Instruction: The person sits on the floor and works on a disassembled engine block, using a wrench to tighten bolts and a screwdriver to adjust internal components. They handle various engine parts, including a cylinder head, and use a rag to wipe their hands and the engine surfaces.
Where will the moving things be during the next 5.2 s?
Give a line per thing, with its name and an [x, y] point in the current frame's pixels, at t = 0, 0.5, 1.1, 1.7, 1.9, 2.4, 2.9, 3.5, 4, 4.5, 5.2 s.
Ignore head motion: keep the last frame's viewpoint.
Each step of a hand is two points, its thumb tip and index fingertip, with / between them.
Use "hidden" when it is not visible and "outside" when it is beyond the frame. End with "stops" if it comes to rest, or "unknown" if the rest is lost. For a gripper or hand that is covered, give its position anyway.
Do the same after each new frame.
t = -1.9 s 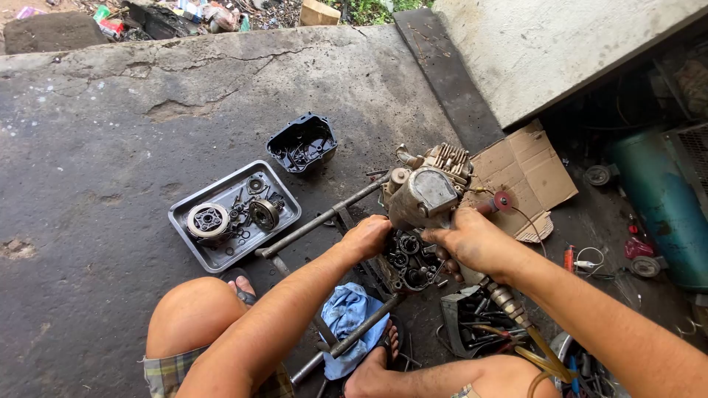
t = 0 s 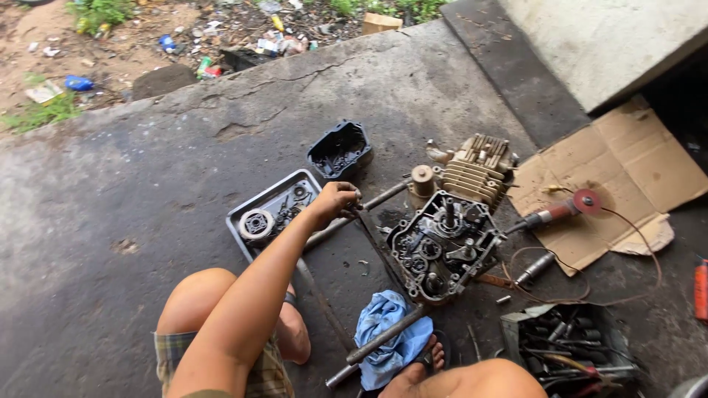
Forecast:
left hand: [359, 198]/[359, 201] [271, 226]/[270, 222] [397, 227]/[395, 229] [397, 228]/[394, 231] [397, 230]/[393, 231] [398, 231]/[394, 228] [400, 231]/[396, 226] [401, 235]/[395, 226] [399, 228]/[398, 221] stops

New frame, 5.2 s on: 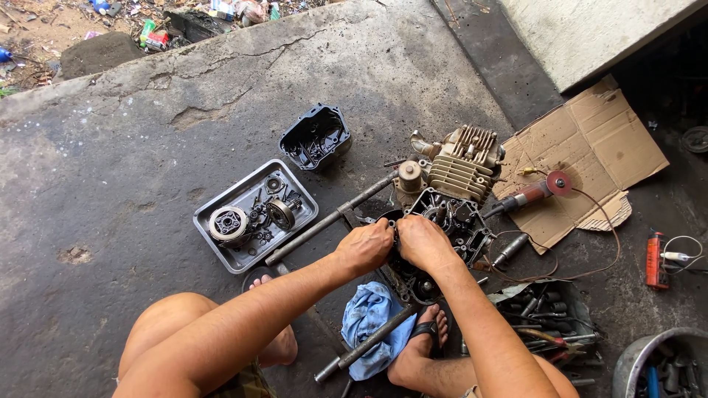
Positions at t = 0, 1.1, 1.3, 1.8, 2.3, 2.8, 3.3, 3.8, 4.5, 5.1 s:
small dark metal engine part: hidden [394, 228] [395, 225] [384, 208] [326, 188] hidden hidden hidden hidden hidden
left hand: [385, 242]/[383, 236] [382, 243]/[381, 239] [385, 237]/[381, 233] [384, 213]/[382, 210] [317, 179]/[314, 173] [316, 156]/[307, 150] [329, 160]/[325, 157] [385, 235]/[381, 236] [385, 226]/[375, 228] [325, 200]/[323, 199]
right hand: [407, 239]/[406, 231] [402, 236]/[404, 226] [397, 232]/[395, 221] [391, 209]/[389, 206] [327, 191]/[327, 189] [280, 196]/[292, 183] [332, 197]/[334, 188] [408, 233]/[411, 225] [412, 242]/[420, 230] [404, 243]/[412, 229]

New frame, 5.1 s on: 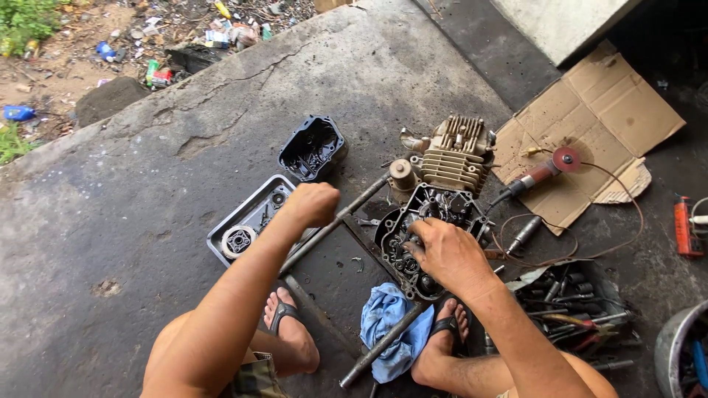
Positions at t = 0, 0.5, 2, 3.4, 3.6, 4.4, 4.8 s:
left hand: [326, 211]/[325, 210] [269, 225]/[271, 223] [392, 240]/[389, 236] [398, 246]/[390, 244] [395, 243]/[392, 242] [394, 233]/[391, 227] [284, 222]/[283, 218]
right hand: [407, 248]/[414, 232] [401, 257]/[405, 240] [414, 264]/[407, 247] [417, 267]/[418, 267] [416, 266]/[415, 261] [416, 266]/[413, 257] [416, 266]/[405, 246]

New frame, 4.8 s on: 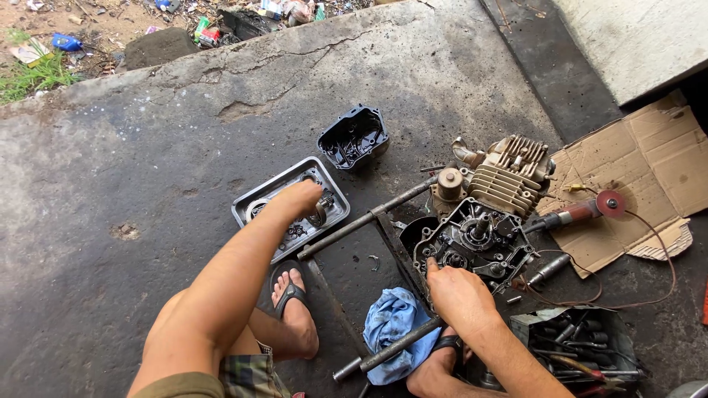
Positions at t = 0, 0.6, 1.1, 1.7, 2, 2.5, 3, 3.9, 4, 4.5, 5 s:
left hand: [311, 209]/[310, 205] [285, 206]/[289, 207] [403, 232]/[404, 223] [419, 265]/[413, 261] [420, 261]/[414, 255] [414, 254]/[406, 246] [293, 223]/[290, 219] [407, 245]/[404, 240] [412, 259]/[410, 250] [416, 267]/[415, 259] [426, 264]/[422, 262]
right hand: [443, 282]/[434, 259] [444, 281]/[432, 256] [443, 284]/[436, 259] [443, 284]/[439, 263] [443, 286]/[440, 267] [445, 284]/[436, 259] [444, 283]/[429, 254] [446, 247]/[439, 233] [439, 254]/[428, 238] [438, 260]/[428, 230] [451, 263]/[438, 224]

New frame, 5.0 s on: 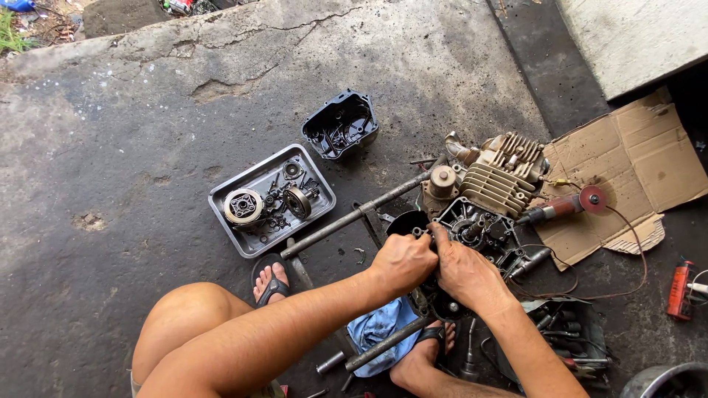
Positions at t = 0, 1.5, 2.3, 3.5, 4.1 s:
left hand: [423, 264]/[419, 262] [419, 256]/[417, 245] [416, 255]/[415, 242] [408, 257]/[417, 232] [361, 197]/[352, 188]
right hand: [449, 264]/[438, 224] [448, 259]/[442, 219] [446, 261]/[440, 220] [435, 252]/[434, 226] [435, 252]/[431, 222]

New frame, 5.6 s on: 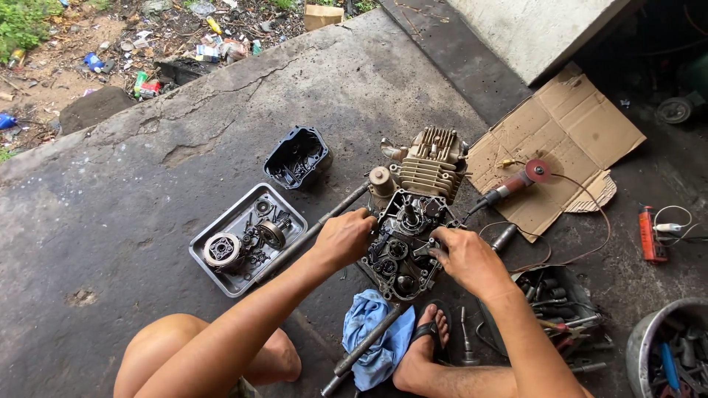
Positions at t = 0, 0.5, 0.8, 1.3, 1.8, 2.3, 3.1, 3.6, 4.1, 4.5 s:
long steel T-handle wrench: hidden hidden hidden hidden hidden [531, 390] hidden hidden [509, 274] [460, 273]
short metal pin: hidden [435, 243] [433, 242] [541, 248] [689, 257] [527, 350] [473, 310] [487, 322] [546, 251] [489, 252]
left hand: [373, 234]/[368, 229] [401, 249]/[399, 246] [400, 252]/[400, 246] [389, 294]/[400, 277] [399, 290]/[399, 263] [393, 284]/[408, 261] [366, 262]/[397, 261] [389, 267]/[404, 249] [387, 257]/[386, 251] [381, 252]/[380, 252]
right hand: [433, 253]/[436, 237] [430, 248]/[431, 238] [428, 248]/[429, 239] [459, 245]/[468, 239] [658, 248]/[663, 240] [527, 338]/[526, 337] [484, 316]/[490, 315] [484, 328]/[493, 325] [547, 266]/[539, 271] [484, 251]/[482, 264]

